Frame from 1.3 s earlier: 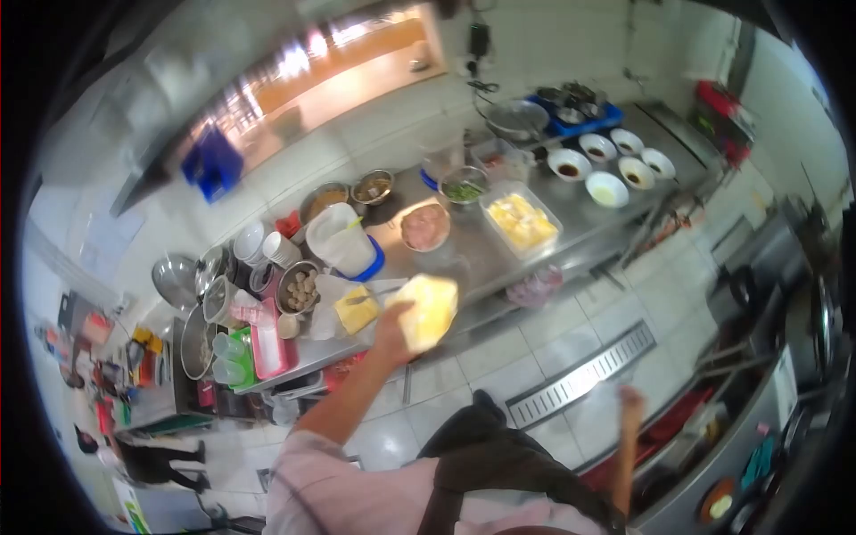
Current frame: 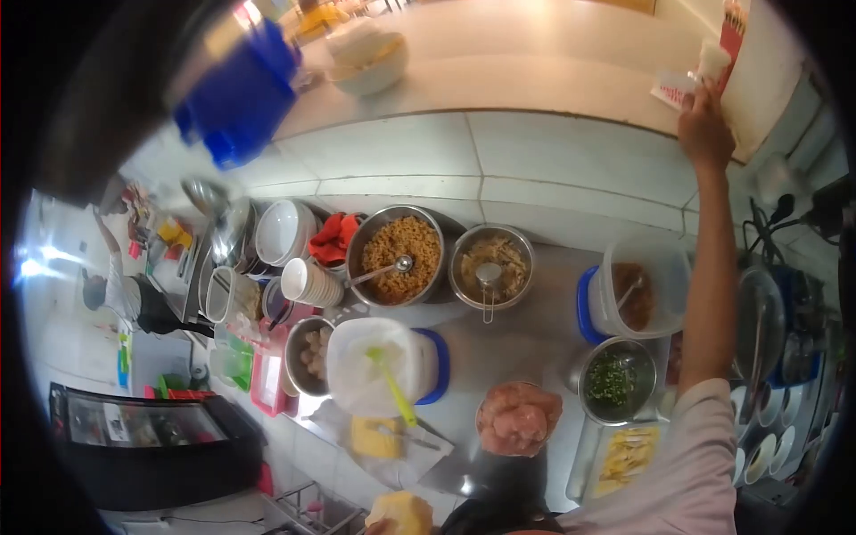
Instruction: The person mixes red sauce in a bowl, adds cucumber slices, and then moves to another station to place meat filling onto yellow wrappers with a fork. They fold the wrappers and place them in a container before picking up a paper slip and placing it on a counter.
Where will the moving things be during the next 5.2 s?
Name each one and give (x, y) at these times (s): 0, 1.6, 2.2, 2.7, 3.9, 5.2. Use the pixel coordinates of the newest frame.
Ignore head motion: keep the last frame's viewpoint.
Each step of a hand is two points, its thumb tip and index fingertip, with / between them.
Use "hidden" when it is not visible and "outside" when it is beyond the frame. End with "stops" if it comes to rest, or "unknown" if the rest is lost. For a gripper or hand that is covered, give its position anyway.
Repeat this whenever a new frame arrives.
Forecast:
stack of yellow wrappers: (400, 514) (433, 483) (424, 443) (418, 450) (459, 465) (443, 466)
white paper slip with red print: (673, 90) (668, 96) (664, 90) (665, 91) (547, 36) (570, 6)
left hand: (399, 526)/(408, 511) (405, 487)/(427, 473) (412, 461)/(434, 452) (417, 463)/(422, 453) (425, 484)/(451, 467) (426, 469)/(450, 455)
right hand: (690, 95)/(699, 81) (678, 93)/(686, 75) (685, 90)/(687, 87) (689, 90)/(693, 94) (500, 47)/(525, 33) (525, 16)/outside

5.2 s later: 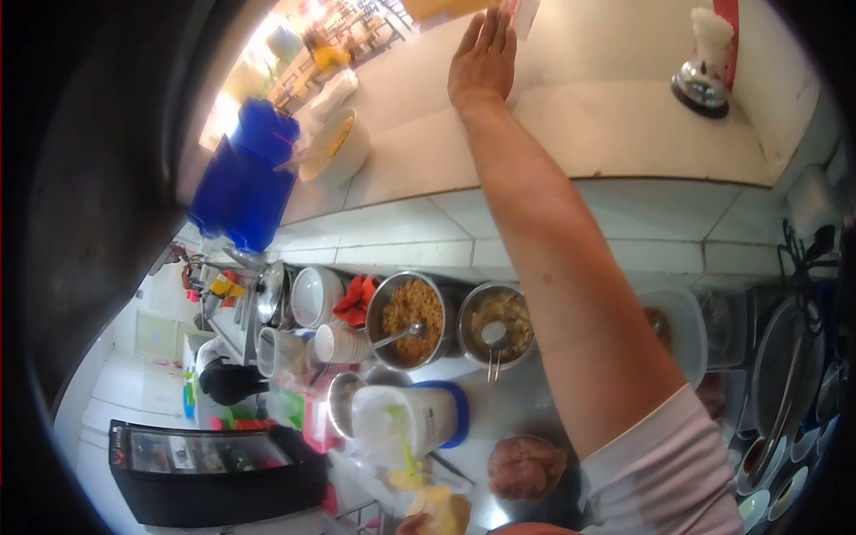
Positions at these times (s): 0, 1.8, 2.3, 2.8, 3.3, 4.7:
stack of yellow wrappers: (439, 511) (446, 480) (448, 491) (448, 495) (448, 498) (450, 502)
white paper slip with red print: (520, 16) (514, 16) (514, 18) outside (425, 49) hidden
left hand: (422, 513)/(448, 502) (431, 501)/(458, 484) (433, 502)/(458, 489) (434, 504)/(460, 492) (428, 505)/(450, 497) (432, 500)/(448, 496)
right hand: (473, 46)/(479, 10) (462, 54)/(474, 13) (460, 58)/(473, 11) (431, 51)/(449, 0) (449, 53)/(462, 14) (426, 45)/outside

